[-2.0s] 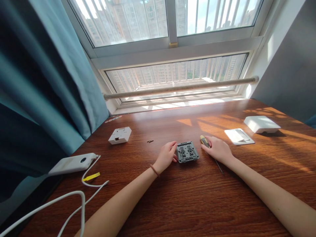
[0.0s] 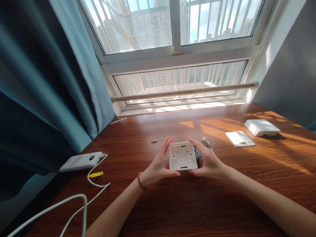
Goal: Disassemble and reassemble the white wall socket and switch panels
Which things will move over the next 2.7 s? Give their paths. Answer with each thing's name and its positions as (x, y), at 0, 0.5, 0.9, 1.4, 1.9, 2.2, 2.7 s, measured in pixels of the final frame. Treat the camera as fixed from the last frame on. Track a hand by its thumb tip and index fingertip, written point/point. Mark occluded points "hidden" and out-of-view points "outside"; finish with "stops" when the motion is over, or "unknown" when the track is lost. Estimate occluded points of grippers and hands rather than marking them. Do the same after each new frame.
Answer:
white plastic back box: (183, 156) (169, 145) (167, 146) (191, 155) stops
grey switch mechanism plate: (197, 153) (190, 153) (192, 152) (205, 137) (192, 150) (189, 152) (190, 153)
left hand: (179, 176)/(169, 138) (169, 154)/(158, 134) (166, 155)/(157, 134) (189, 170)/(181, 139) (187, 166)/(182, 142) (186, 166)/(182, 143) (185, 167)/(183, 144)
right hand: (191, 170)/(189, 140) (195, 167)/(190, 138) (195, 162)/(191, 140) (207, 149)/(207, 129) (195, 164)/(194, 141) (194, 166)/(193, 142) (194, 168)/(193, 142)

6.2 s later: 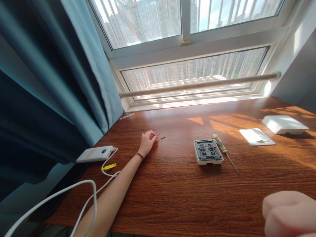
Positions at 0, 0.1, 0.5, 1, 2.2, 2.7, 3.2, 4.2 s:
yellow and grey screwdriver: (224, 150) (224, 150) (224, 150) (224, 150) (224, 146) (228, 140) (219, 125) (216, 129)
small dark screw: (157, 135) (159, 133) (175, 138) (211, 149) (201, 146) (202, 147) hidden hidden
left hand: (156, 136)/(156, 136) (157, 135)/(158, 135) (201, 164)/(201, 164) (210, 155)/(208, 153) (199, 148)/(199, 147) (200, 149)/(200, 149) (200, 149)/(201, 149) (202, 154)/(200, 142)

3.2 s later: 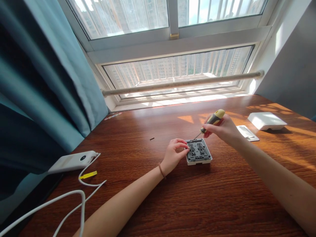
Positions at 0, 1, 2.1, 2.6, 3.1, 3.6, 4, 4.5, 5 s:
yellow and grey screwdriver: (206, 126) (204, 131) (202, 131) (201, 134) (202, 131) (198, 134) (202, 137) (203, 132) (202, 142)
left hand: (189, 150)/(190, 150) (191, 155)/(189, 143) (194, 166)/(191, 141) stops
right hand: (203, 126)/(205, 128) (200, 133)/(202, 134) (196, 134)/(199, 131) (194, 136)/(200, 136) (195, 132)/(200, 130) (195, 138)/(199, 135) (194, 135)/(196, 132) (197, 133)/(202, 139) (199, 149)/(197, 146)

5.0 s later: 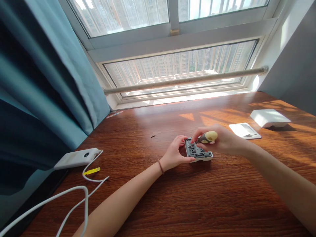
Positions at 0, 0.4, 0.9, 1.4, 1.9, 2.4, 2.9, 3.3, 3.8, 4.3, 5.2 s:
yellow and grey screwdriver: (202, 139) (204, 133) (203, 133) (205, 128) (202, 132) (201, 134) (199, 130) (203, 130) (201, 133) (199, 129) (202, 129)
right hand: (199, 145)/(197, 142) (198, 138)/(199, 139) (198, 138)/(198, 138) (199, 132)/(201, 136) (195, 136)/(198, 138) (195, 137)/(202, 140) (194, 136)/(193, 132) (195, 131)/(196, 130) (194, 138)/(201, 140) (194, 137)/(194, 133) (196, 135)/(200, 136)

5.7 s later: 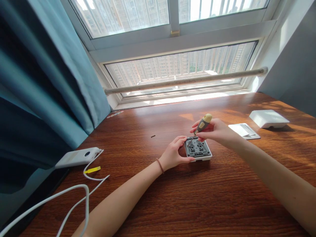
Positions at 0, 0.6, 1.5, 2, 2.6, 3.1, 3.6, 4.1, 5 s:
right hand: (196, 135)/(193, 129) (194, 133)/(194, 126) (196, 136)/(194, 132) (193, 133)/(194, 129) (192, 136)/(197, 136) (193, 138)/(193, 135) (193, 134)/(191, 127) (193, 133)/(198, 133) (194, 136)/(190, 126)

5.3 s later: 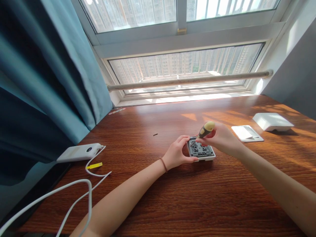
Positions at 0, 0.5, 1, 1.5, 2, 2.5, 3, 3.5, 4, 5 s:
yellow and grey screwdriver: (203, 133) (208, 129) (206, 130) (206, 129) (208, 131) (235, 118) (237, 134) (239, 134) (236, 134) (230, 137)
small dark screw: (156, 134) (156, 134) (156, 134) (156, 134) (156, 134) (156, 134) (156, 134) (156, 129) (158, 129) (215, 139)
left hand: (198, 161)/(194, 141) (198, 161)/(194, 141) (198, 161)/(194, 141) (198, 161)/(194, 140) (198, 161)/(194, 140) (198, 164)/(193, 139) (156, 134)/(156, 132) (156, 133)/(154, 128) (156, 129)/(157, 130) (212, 142)/(209, 139)
right hand: (198, 140)/(200, 136) (197, 130)/(201, 132) (200, 134)/(199, 129) (198, 135)/(198, 131) (200, 134)/(206, 139) (228, 114)/(231, 119) (237, 128)/(240, 130) (238, 128)/(241, 130) (235, 129)/(237, 130) (211, 139)/(214, 139)

